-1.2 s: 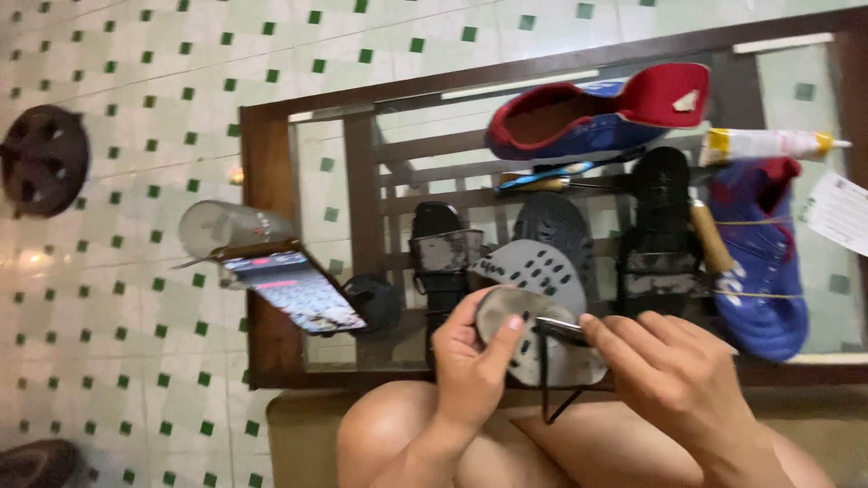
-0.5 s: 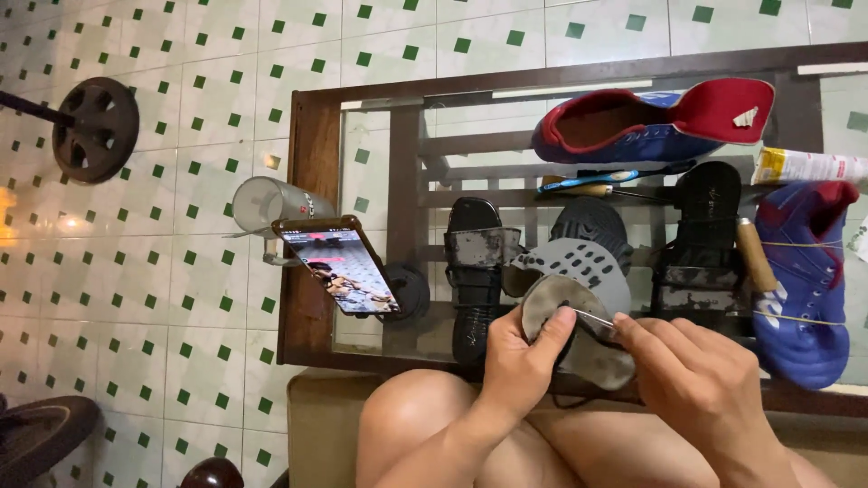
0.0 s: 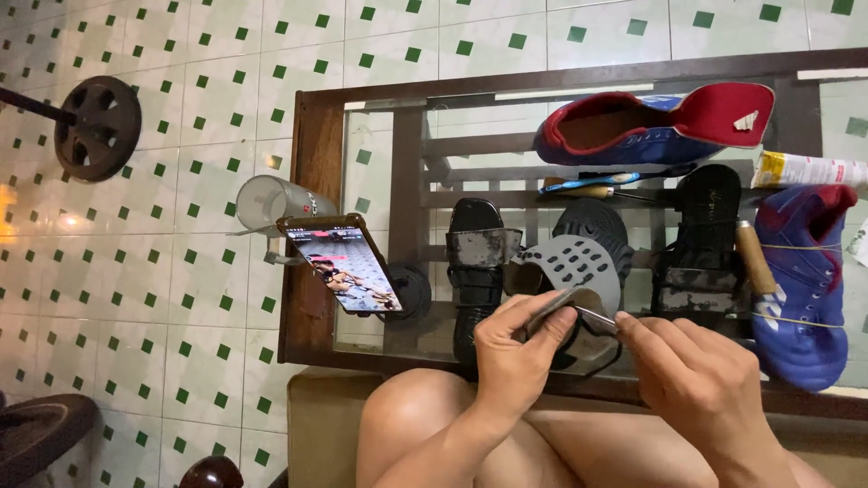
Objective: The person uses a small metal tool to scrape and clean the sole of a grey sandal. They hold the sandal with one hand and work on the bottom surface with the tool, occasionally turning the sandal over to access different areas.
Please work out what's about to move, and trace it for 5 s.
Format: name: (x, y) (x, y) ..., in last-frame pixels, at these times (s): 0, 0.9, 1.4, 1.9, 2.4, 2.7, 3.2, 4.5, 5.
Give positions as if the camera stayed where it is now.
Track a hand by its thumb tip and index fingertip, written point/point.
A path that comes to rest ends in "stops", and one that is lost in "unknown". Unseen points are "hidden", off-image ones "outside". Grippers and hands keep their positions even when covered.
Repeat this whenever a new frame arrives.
left hand: (572, 313)/(568, 293) (554, 305)/(564, 312) (550, 307)/(548, 338) (552, 312)/(566, 319) (549, 308)/(563, 315) (551, 310)/(567, 309) (556, 313)/(572, 312) (565, 318)/(573, 316) (570, 323)/(578, 316)
right hand: (644, 331)/(622, 319) (627, 337)/(619, 324) (624, 338)/(624, 327) (627, 332)/(625, 327) (634, 345)/(630, 326) (630, 338)/(629, 330) (635, 335)/(629, 325) (629, 338)/(631, 325) (636, 335)/(632, 326)

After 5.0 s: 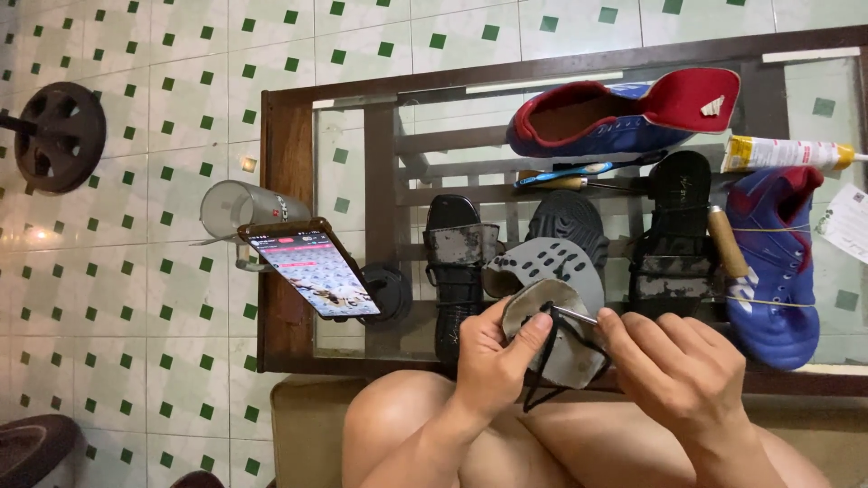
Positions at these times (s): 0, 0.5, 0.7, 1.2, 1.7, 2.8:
grey sandal with thin black straps: (556, 333) (553, 329) (555, 333) (552, 325) (553, 327) (540, 316)
small metal tool: (580, 317) (579, 318) (580, 316) (579, 323) (582, 321) (576, 298)
left hand: (545, 317)/(553, 310) (542, 313)/(550, 300) (544, 315)/(555, 307) (541, 313)/(548, 303) (542, 316)/(551, 311) (273, 289)/(184, 287)
right hand: (610, 327)/(606, 317) (605, 328)/(605, 319) (612, 328)/(605, 317) (608, 329)/(608, 320) (622, 331)/(608, 322) (591, 312)/(582, 308)

